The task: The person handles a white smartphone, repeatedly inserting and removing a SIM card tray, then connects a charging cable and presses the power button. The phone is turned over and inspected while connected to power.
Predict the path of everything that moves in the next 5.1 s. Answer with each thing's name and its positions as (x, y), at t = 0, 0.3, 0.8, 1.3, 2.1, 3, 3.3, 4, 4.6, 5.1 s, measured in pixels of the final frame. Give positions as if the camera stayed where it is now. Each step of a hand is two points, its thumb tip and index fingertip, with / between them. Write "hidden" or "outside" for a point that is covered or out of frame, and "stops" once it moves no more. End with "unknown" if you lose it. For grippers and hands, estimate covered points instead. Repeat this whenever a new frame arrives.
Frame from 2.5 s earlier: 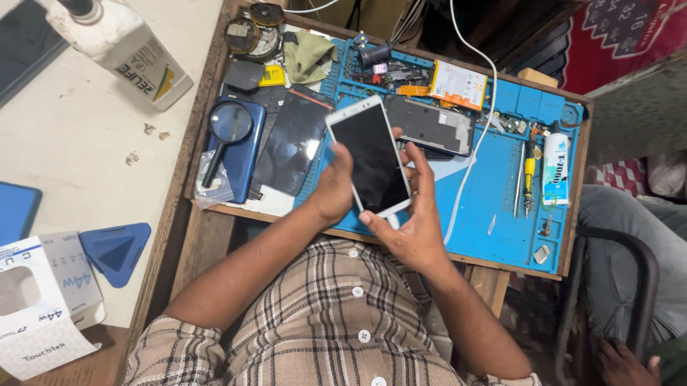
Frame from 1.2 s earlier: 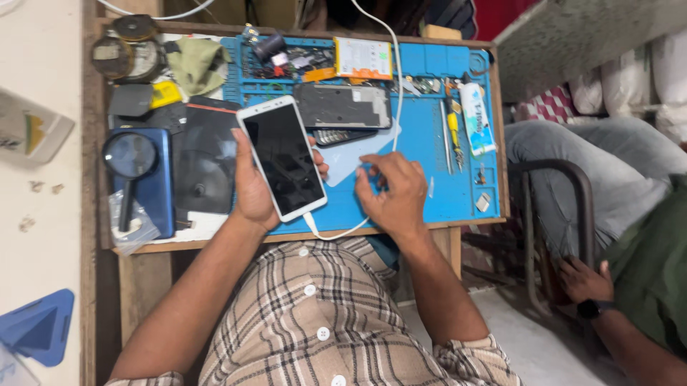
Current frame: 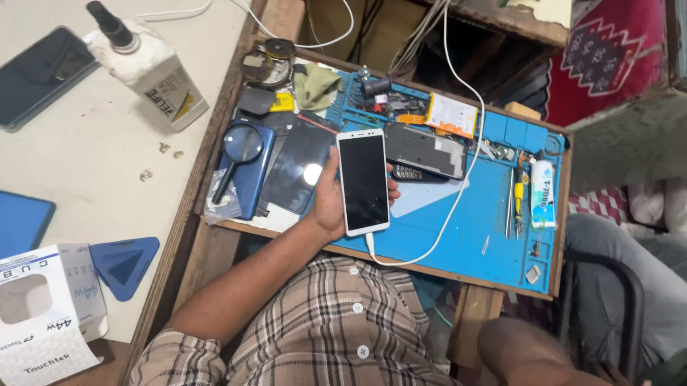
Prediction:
white smartphone: (363, 181) (359, 178) (355, 171) (358, 168) (359, 169) stops
white charging cable: (478, 145) (478, 145) (492, 138) (487, 137) (494, 137) (491, 138) (491, 141) (489, 143) (494, 143) (495, 146)
left hand: (321, 145)/(385, 165) (316, 143)/(383, 164) (305, 143)/(375, 151) (306, 146)/(376, 142) (313, 143)/(383, 147) stops
right hand: (414, 334)/(425, 325) (404, 242)/(412, 229) (367, 227)/(381, 223) (376, 221)/(386, 215) (377, 223)/(388, 219) stops

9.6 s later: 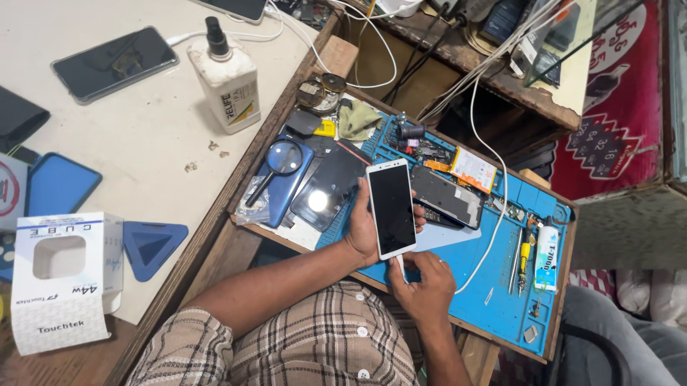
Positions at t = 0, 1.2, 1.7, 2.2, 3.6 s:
white charging cable: (506, 193) (503, 188) (497, 183) (491, 177) (498, 182)

